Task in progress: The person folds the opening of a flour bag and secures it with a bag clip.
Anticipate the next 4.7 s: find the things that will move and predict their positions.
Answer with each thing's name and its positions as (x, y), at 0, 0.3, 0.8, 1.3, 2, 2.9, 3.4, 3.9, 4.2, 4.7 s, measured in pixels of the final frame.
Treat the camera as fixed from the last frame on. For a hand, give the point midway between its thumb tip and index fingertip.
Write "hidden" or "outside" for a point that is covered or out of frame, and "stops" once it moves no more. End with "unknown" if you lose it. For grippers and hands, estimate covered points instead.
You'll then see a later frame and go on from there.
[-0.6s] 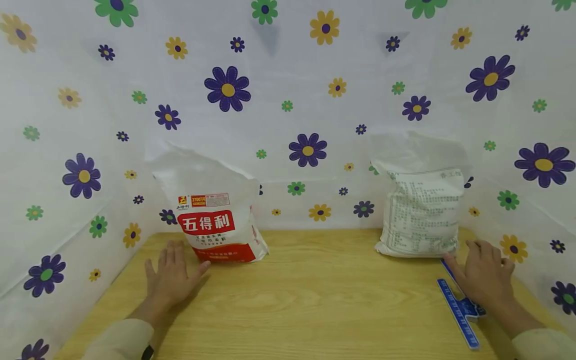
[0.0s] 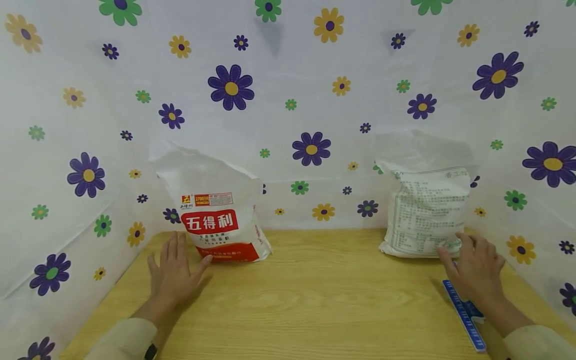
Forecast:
white flour bag with red label: (212, 208) (212, 208) (212, 208) (212, 208) (212, 208) (216, 207) (223, 208) (231, 211) (234, 211) (242, 213)
left hand: (194, 241) (192, 234) (192, 237) (193, 237) (205, 237) (211, 236) (216, 237) (230, 242) (232, 244) (238, 248)
right hand: (430, 236) (422, 235) (406, 234) (385, 234) (373, 234) stops

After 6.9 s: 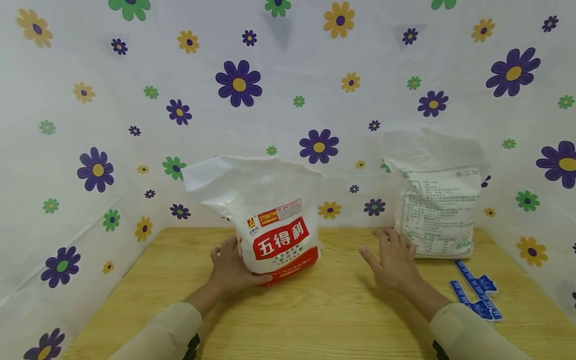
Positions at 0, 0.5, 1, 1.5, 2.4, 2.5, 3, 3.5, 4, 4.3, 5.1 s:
white flour bag with red label: (271, 217) (271, 217) (283, 219) (295, 220) (301, 220) (301, 221) (302, 220) (312, 222) (323, 226) stops
left hand: (256, 250) (256, 250) (266, 250) (274, 252) (272, 262) (273, 264) (273, 260) (283, 256) (292, 260) (291, 258) (273, 213)
right hand: (354, 235) (353, 235) (346, 238) (343, 240) (335, 245) (334, 248) (326, 255) (334, 258) (345, 264) (347, 266) (363, 238)

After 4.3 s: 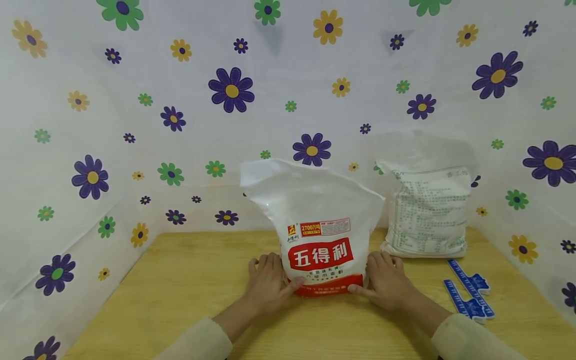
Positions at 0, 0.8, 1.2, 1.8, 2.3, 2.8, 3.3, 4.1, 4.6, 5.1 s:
left hand: (287, 260) (267, 216) (246, 184) (254, 160) (277, 143) (308, 151) (309, 167) (294, 182) stops
right hand: (342, 267) (357, 239) (366, 210) (356, 186) (347, 167) (338, 162) (328, 176) (327, 202) (324, 206) (333, 197)

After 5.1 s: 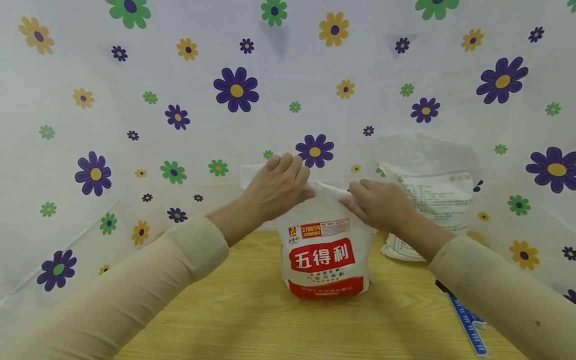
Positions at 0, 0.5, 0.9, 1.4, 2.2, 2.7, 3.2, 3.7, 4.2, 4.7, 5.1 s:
blue bag clip: (467, 321) (467, 321) (467, 321) (467, 321) (467, 321) (467, 321) (464, 320) (460, 318) (454, 296) (441, 276) (439, 260)
right hand: (335, 199) (361, 186) (382, 195) (405, 215) (440, 268) unknown

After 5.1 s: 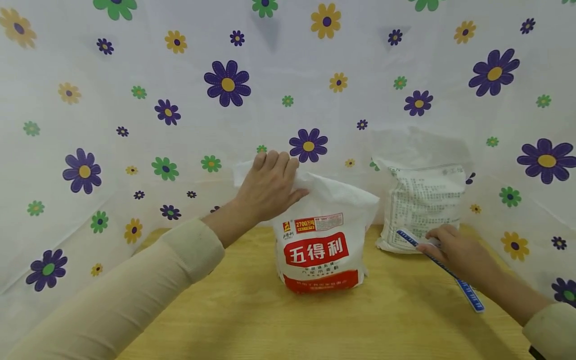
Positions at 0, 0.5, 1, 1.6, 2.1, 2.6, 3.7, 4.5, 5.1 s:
blue bag clip: (428, 254) (421, 232) (416, 213) (416, 211) (411, 213) (393, 209) (385, 204) (373, 198) (361, 196)
right hand: (404, 241) (407, 226) (405, 214) (398, 207) (389, 208) (376, 207) (369, 187) (355, 181) (344, 180)

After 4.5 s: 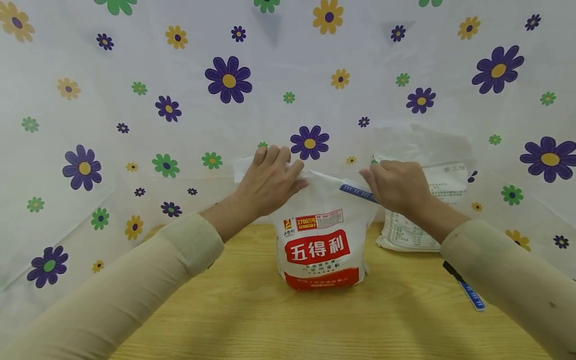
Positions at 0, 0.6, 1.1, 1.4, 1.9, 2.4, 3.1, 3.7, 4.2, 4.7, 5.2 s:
blue bag clip: (374, 196) (363, 194) (355, 192) (349, 191) (340, 186) (339, 182) stops
left hand: (291, 176) (291, 177) (290, 178) (291, 178) (291, 176) (292, 171) (278, 181) (255, 189) (246, 195) (255, 215) (268, 231)
right hand: (357, 179) (346, 177) (338, 176) (332, 174) (322, 170) (321, 163) (331, 168) (348, 184) (351, 190) (348, 217) (340, 235)

